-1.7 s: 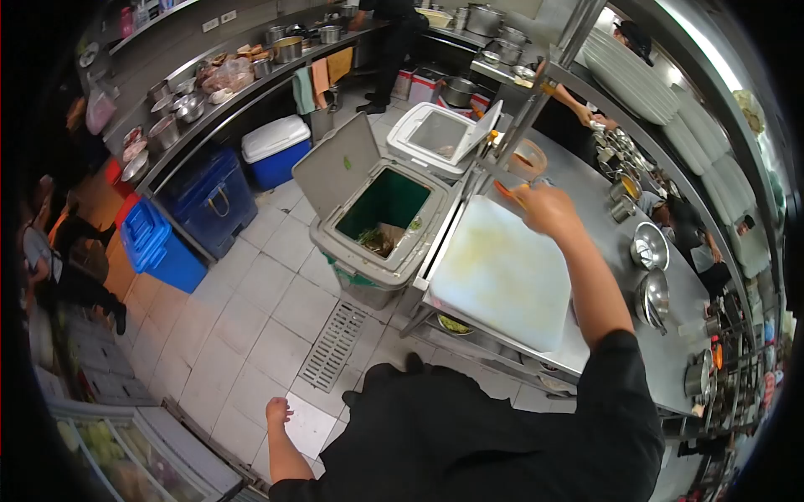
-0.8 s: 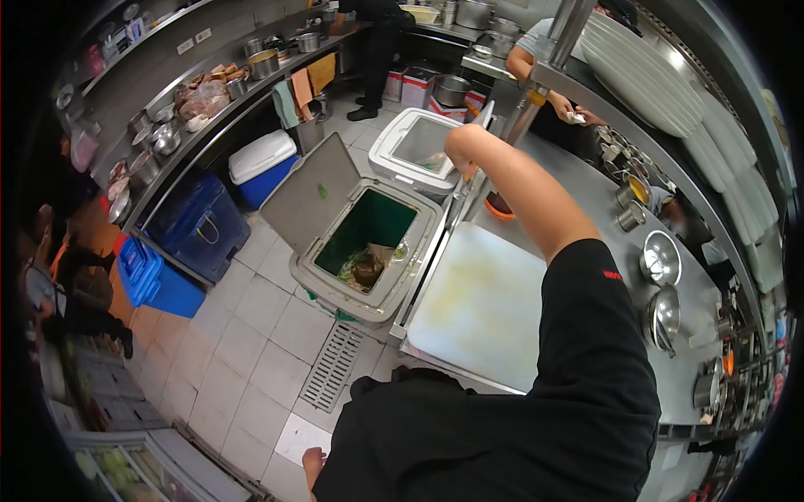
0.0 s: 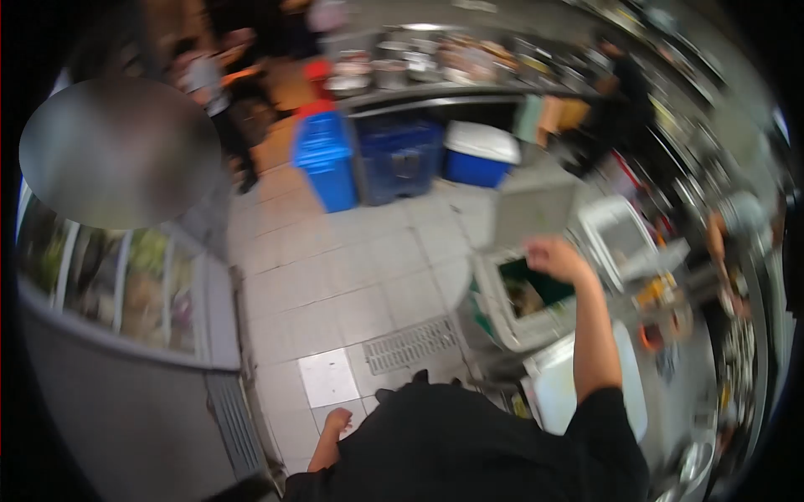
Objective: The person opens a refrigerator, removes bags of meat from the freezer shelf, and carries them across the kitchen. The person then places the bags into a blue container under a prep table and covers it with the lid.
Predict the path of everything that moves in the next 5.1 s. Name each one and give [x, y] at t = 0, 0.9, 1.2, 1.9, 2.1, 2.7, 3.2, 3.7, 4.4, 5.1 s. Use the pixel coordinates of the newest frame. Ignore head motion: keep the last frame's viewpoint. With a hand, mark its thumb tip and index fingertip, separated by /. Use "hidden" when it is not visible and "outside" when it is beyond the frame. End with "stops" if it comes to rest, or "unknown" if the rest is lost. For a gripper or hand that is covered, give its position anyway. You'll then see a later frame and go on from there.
left hand: [354, 415]/[350, 421] [311, 432]/[312, 428] [288, 403]/[288, 398] [253, 294]/[256, 303] [247, 276]/[251, 279] [225, 263]/[226, 266] [249, 244]/[248, 246] [264, 230]/[266, 231] [266, 214]/[267, 214] [267, 211]/[268, 212]
right hand: [532, 263]/[528, 247] [386, 306]/[389, 309] [348, 280]/[350, 283] [364, 256]/[367, 261] [369, 271]/[371, 277] [296, 275]/[301, 279] [271, 355]/[274, 357] [244, 344]/[246, 345] [220, 305]/[222, 307] [221, 286]/[222, 287]

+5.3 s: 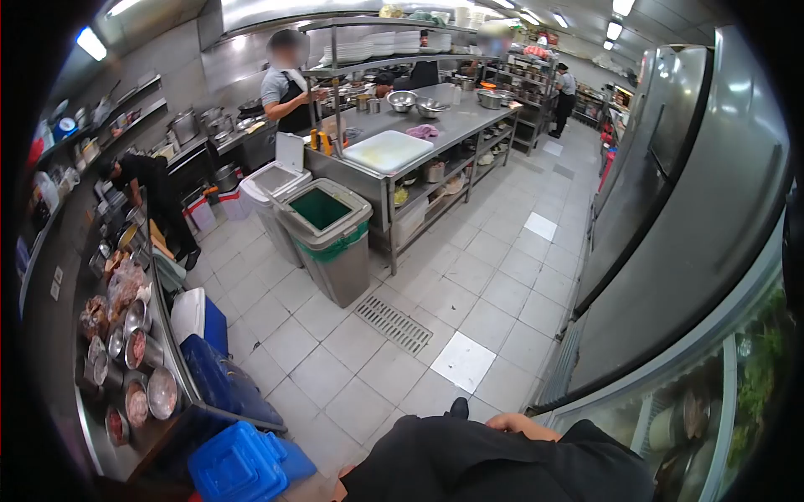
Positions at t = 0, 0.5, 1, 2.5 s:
right hand: [483, 435]/[481, 439] [469, 423]/[470, 425] [479, 416]/[481, 417] [477, 422]/[482, 422]

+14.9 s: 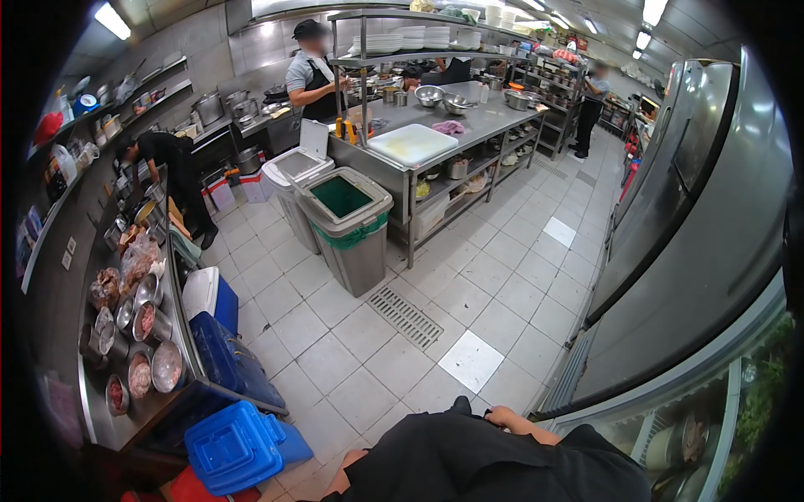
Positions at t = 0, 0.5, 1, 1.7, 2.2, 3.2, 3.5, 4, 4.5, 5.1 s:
left hand: [371, 455]/[367, 457] [371, 455]/[367, 457] [372, 455]/[368, 457] [371, 456]/[367, 457] [371, 456]/[367, 457] [371, 456]/[367, 456] [371, 457]/[367, 456] [371, 458]/[368, 456] [372, 456]/[370, 454] [373, 449]/[379, 442]

